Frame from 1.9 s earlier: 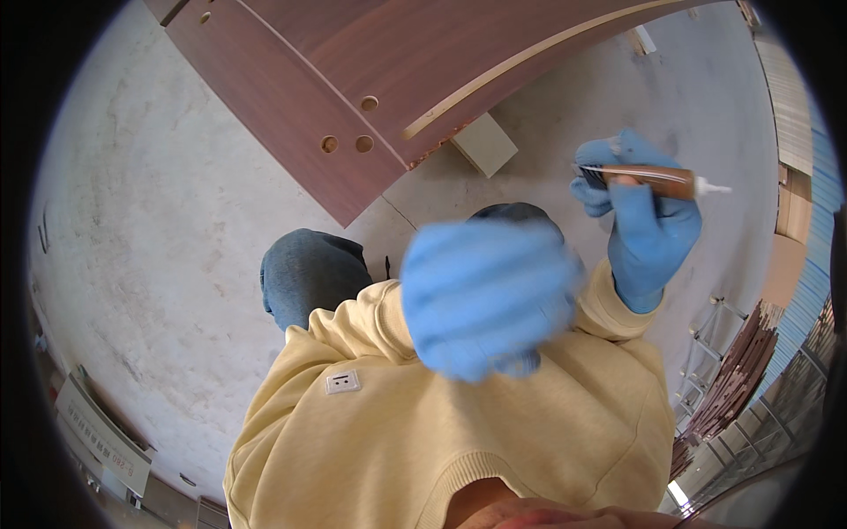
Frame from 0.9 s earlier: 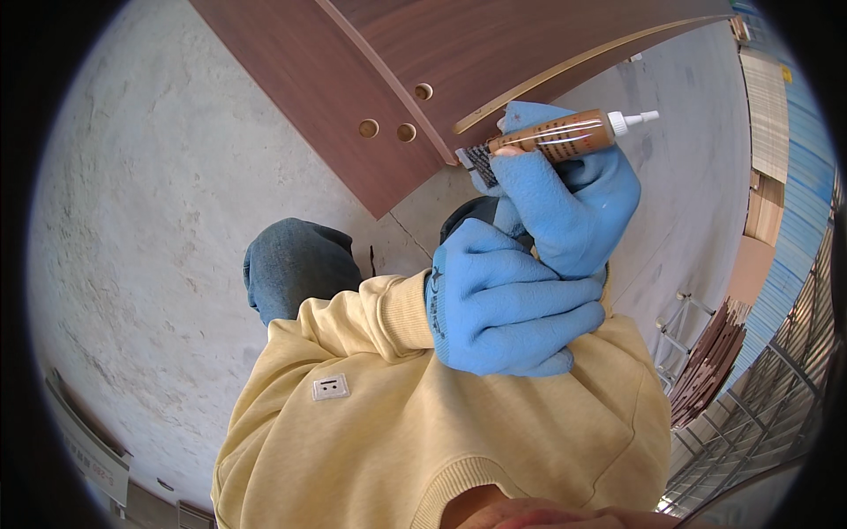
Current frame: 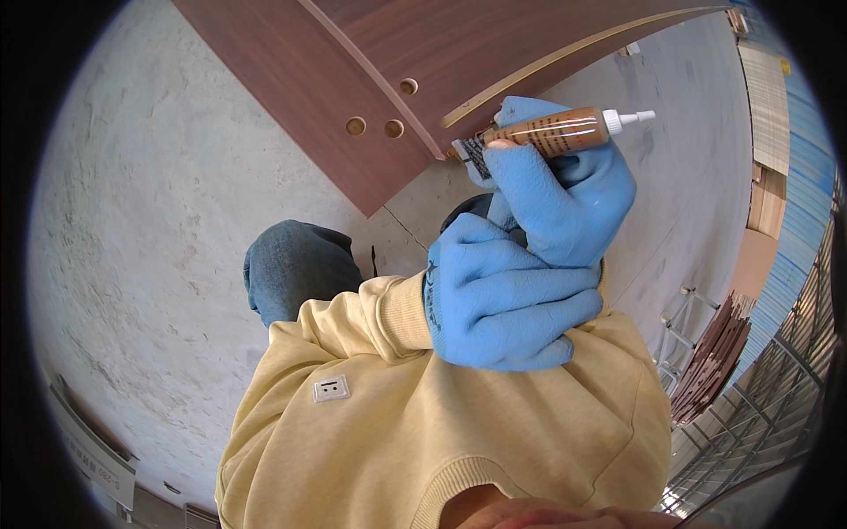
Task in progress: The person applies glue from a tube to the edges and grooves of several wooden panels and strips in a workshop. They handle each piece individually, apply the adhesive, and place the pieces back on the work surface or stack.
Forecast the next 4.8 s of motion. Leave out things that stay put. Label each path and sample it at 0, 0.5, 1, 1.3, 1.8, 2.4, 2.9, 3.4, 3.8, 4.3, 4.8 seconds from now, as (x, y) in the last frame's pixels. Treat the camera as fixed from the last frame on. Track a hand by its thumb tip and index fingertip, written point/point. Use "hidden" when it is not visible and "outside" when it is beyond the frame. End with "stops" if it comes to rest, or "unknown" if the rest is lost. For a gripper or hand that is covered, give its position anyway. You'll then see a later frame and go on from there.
brown glue tube with white nozzle: (551, 134) (605, 109) (574, 123) (609, 117) (581, 110) (547, 119) (539, 125) (577, 146) (534, 161) (512, 263) (560, 167)
left hand: (579, 356)/(579, 294) (580, 338)/(591, 286) (574, 323)/(590, 286) (579, 337)/(593, 289) (575, 337)/(586, 287) (577, 325)/(589, 280) (577, 321)/(588, 280) (580, 353)/(589, 301) (570, 357)/(590, 320) (552, 449)/(571, 416) (566, 424)/(580, 368)
right hand: (493, 145)/(509, 123) (557, 103)/(567, 82) (522, 123)/(537, 101) (557, 113)/(573, 93) (564, 107)/(546, 87) (542, 122)/(508, 105) (524, 122)/(501, 108) (523, 135)/(555, 101) (488, 139)/(537, 168) (437, 272)/(453, 218) (530, 169)/(538, 125)

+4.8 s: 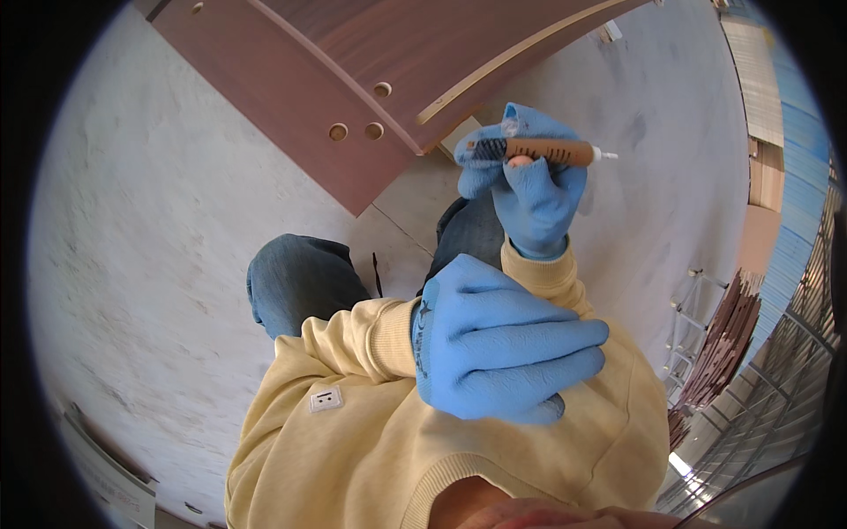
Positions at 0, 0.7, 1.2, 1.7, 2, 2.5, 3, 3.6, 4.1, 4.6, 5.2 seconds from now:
brown glue tube with white nozzle: (540, 152) (530, 106) (508, 116) (476, 174) (489, 216) (456, 209) (458, 209) (509, 142) (495, 231) (456, 200) (451, 196)
left hand: (568, 408)/(579, 351) (558, 360)/(572, 321) (557, 351)/(575, 318) (560, 350)/(574, 319) (559, 356)/(569, 327) (557, 408)/(566, 353) (560, 399)/(570, 343) (558, 403)/(573, 344) (561, 375)/(565, 339) (561, 376)/(569, 344) (565, 386)/(573, 331)
right hand: (510, 157)/(513, 114) (511, 113)/(501, 79) (477, 125)/(472, 88) (438, 205)/(438, 147) (449, 201)/(455, 164) (445, 193)/(440, 181) (439, 190)/(441, 178) (507, 138)/(472, 135) (453, 200)/(478, 168) (430, 195)/(452, 174) (429, 192)/(443, 177)

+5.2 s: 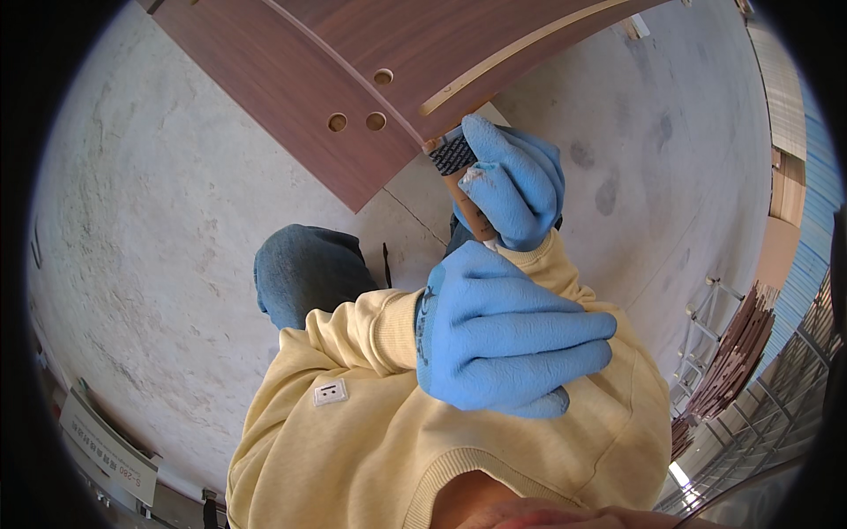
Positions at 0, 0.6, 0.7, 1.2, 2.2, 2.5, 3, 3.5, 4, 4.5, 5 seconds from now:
brown glue tube with white nozzle: (464, 193) (546, 224) (577, 172) (549, 112) (550, 177) (534, 197) (561, 175) (528, 166) (462, 163) (462, 179) (466, 177)
left hand: (570, 408)/(585, 348) (568, 410)/(584, 349) (565, 420)/(582, 359) (554, 416)/(570, 385) (538, 462)/(567, 401) (541, 453)/(570, 389) (461, 290)/(389, 185) (390, 273)/(326, 195) (379, 283)/(393, 226) (378, 282)/(397, 227) (374, 288)/(394, 230)
right hand: (441, 187)/(456, 172) (490, 192)/(501, 173) (519, 168)/(519, 136) (486, 127)/(490, 113) (502, 194)/(499, 141) (488, 189)/(510, 146) (517, 168)/(535, 137) (489, 165)/(487, 124) (442, 163)/(411, 160) (438, 173)/(407, 164) (436, 175)/(405, 164)

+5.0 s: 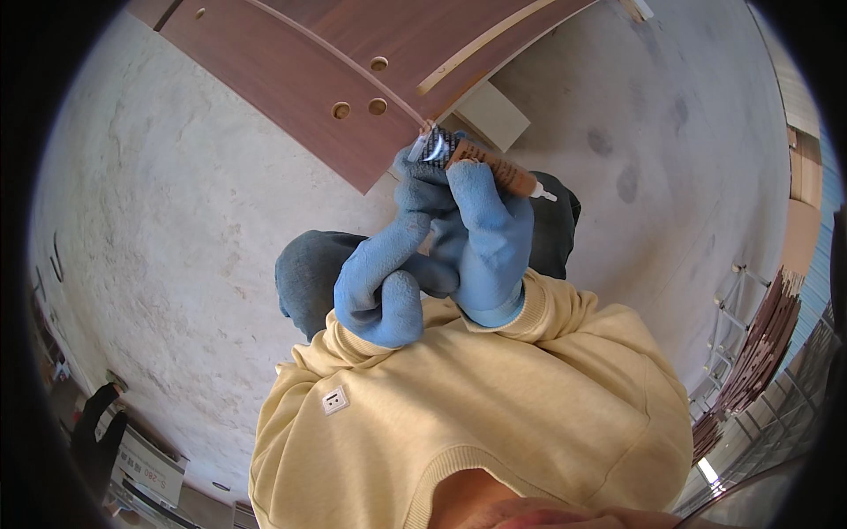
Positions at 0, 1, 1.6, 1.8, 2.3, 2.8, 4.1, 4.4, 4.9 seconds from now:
brown glue tube with white nozzle: (487, 164) (539, 96) (529, 80) (548, 68) (526, 89) (564, 54) (552, 84) (527, 87) (632, 44)
left hand: (397, 285)/(416, 223) (422, 266)/(437, 216) stops
right hand: (456, 163)/(423, 155) (476, 126)/(482, 107) (477, 115)/(470, 89) (498, 92)/(489, 70) (469, 123)/(472, 106) (517, 77)/(508, 65) (485, 117)/(495, 100) (465, 126)/(475, 102) (602, 44)/(587, 45)

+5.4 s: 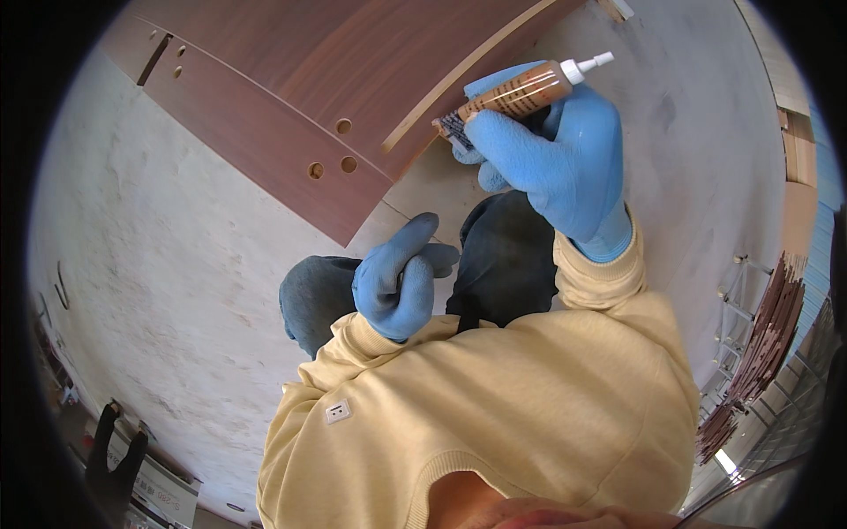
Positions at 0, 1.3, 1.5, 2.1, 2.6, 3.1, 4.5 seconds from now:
brown glue tube with white nozzle: (519, 95) hidden hidden hidden hidden hidden outside
left hand: (407, 260)/(423, 221) (462, 327)/(454, 317) (499, 400)/(488, 386) (778, 446)/(765, 420) (783, 406)/(764, 405) (753, 427)/(744, 417) (678, 491)/(672, 487)

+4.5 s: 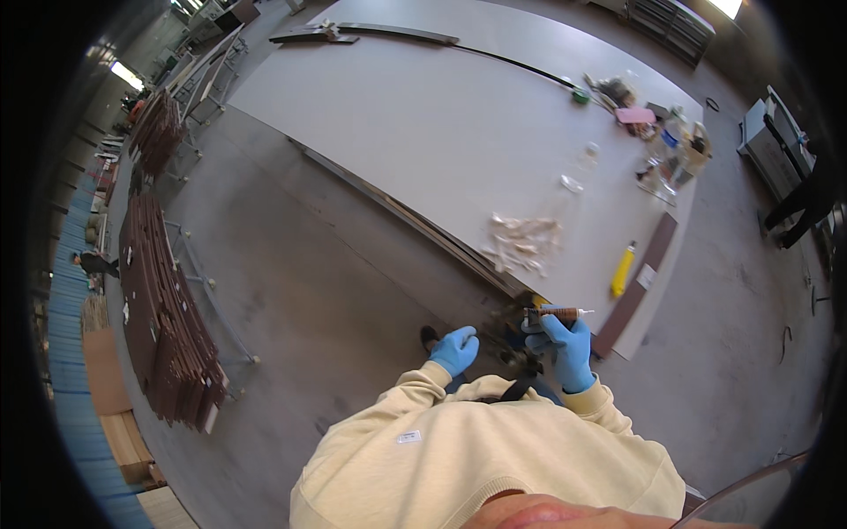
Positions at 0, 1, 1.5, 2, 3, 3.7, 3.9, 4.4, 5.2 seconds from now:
brown glue tube with white nozzle: (557, 316) (341, 97) (359, 56) (365, 63) (366, 66) (363, 64) (362, 63) (341, 67) (304, 30)
crumpled white rag: (328, 29) (328, 29) (328, 29) (328, 24) (331, 10) (329, 48) stops
long brown wooden strip with label and drilled holes: (400, 32) (400, 32) (400, 32) (400, 32) (400, 32) (390, 31) (382, 26) (296, 7) (212, 63)
left hand: (475, 339)/(472, 330) (291, 157)/(292, 155) (285, 67)/(286, 65) (324, 27)/(320, 29) (333, 13)/(331, 16) (375, 35)/(382, 27) (372, 32)/(378, 24) (305, 21)/(310, 21) (210, 60)/(207, 60)
right hand: (545, 316)/(536, 311) (334, 96)/(333, 102) (354, 54)/(354, 56) (363, 62)/(370, 62) (364, 64)/(372, 65) (361, 62)/(367, 62) (360, 60)/(365, 61) (338, 65)/(340, 67) (303, 33)/(301, 31)

